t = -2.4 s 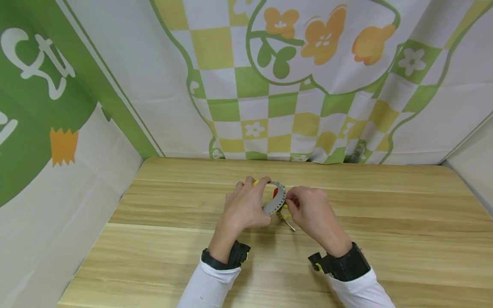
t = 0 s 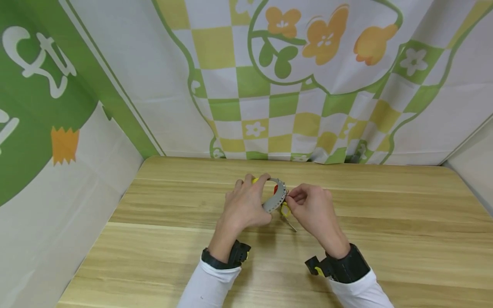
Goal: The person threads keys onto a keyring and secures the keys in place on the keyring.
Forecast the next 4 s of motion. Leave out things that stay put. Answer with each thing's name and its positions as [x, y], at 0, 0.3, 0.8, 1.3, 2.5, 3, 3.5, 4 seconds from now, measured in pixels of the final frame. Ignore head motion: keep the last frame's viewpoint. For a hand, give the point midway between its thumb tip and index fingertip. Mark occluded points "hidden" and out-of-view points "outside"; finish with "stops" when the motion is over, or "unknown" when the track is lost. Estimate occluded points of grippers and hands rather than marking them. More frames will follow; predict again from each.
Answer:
right hand: [280, 198] [280, 198] [280, 198] [280, 197] [281, 202] [279, 206] [280, 209] [279, 210]

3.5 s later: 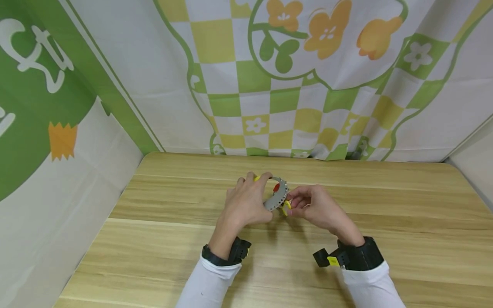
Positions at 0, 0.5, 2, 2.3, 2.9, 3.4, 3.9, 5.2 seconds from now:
right hand: [280, 206] [280, 207] [279, 206] [279, 206] [277, 205] [280, 195] stops

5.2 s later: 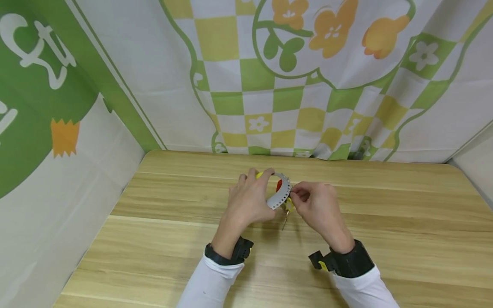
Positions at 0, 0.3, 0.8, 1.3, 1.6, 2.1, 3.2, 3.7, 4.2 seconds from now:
right hand: [284, 193] [281, 195] [282, 195] [282, 194] [282, 194] [282, 194] [281, 192] [281, 191] [290, 181]

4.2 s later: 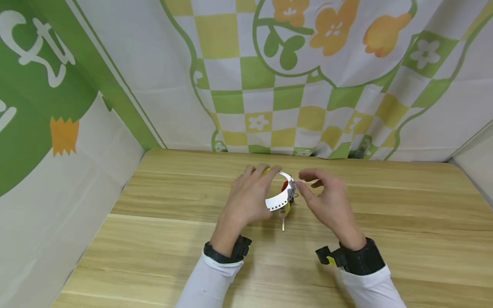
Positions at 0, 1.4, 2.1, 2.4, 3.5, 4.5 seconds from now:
metal key ring plate with yellow grip and keys: [278, 192] [292, 207] [288, 202] [287, 200] [286, 190] [288, 182]
key with yellow tag: [287, 210] [300, 227] [296, 225] [293, 226] [280, 222] [277, 211]
left hand: [269, 188] [281, 202] [272, 194] [268, 190] [266, 179] [268, 171]

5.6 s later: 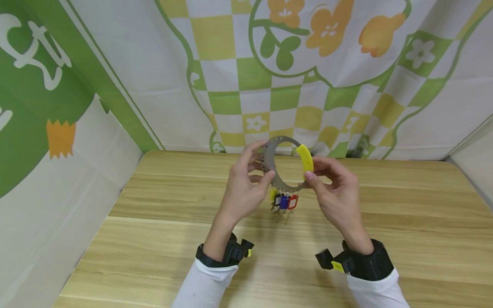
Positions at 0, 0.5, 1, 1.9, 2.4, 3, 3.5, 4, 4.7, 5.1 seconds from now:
metal key ring plate with yellow grip and keys: [287, 168] [288, 171] [287, 179] [282, 188] [283, 195] [283, 201] [283, 201] [283, 198] [283, 200] [281, 193]
key with yellow tag: [273, 197] [275, 204] [273, 211] [269, 212] [267, 213] [269, 215] hidden hidden hidden hidden
left hand: [265, 159] [267, 162] [268, 169] [259, 174] [259, 184] [265, 192] [265, 194] [264, 194] [264, 196] [260, 187]
right hand: [299, 169] [301, 170] [297, 177] [291, 185] [292, 193] [290, 199] [289, 198] [290, 199] [289, 194] [289, 191]

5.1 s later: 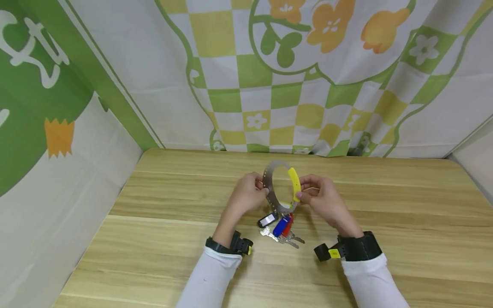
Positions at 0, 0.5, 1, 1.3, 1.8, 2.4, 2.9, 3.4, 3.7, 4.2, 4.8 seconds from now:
metal key ring plate with yellow grip and keys: [282, 192] [284, 181] [284, 193] [283, 205] [286, 201] [285, 191] [284, 196] [283, 199] [282, 200] [282, 195] [282, 189]
key with yellow tag: hidden [268, 205] [269, 224] [272, 237] [275, 231] [272, 218] [270, 218] [268, 218] [268, 219] [269, 212] [269, 205]
left hand: [260, 186] [263, 178] [262, 195] [266, 205] [268, 200] [261, 184] [264, 189] [266, 189] [261, 197] [262, 200] [261, 192]
right hand: [289, 189] [293, 181] [295, 193] [294, 200] [295, 198] [294, 188] [291, 194] [289, 195] [287, 199] [287, 202] [287, 195]

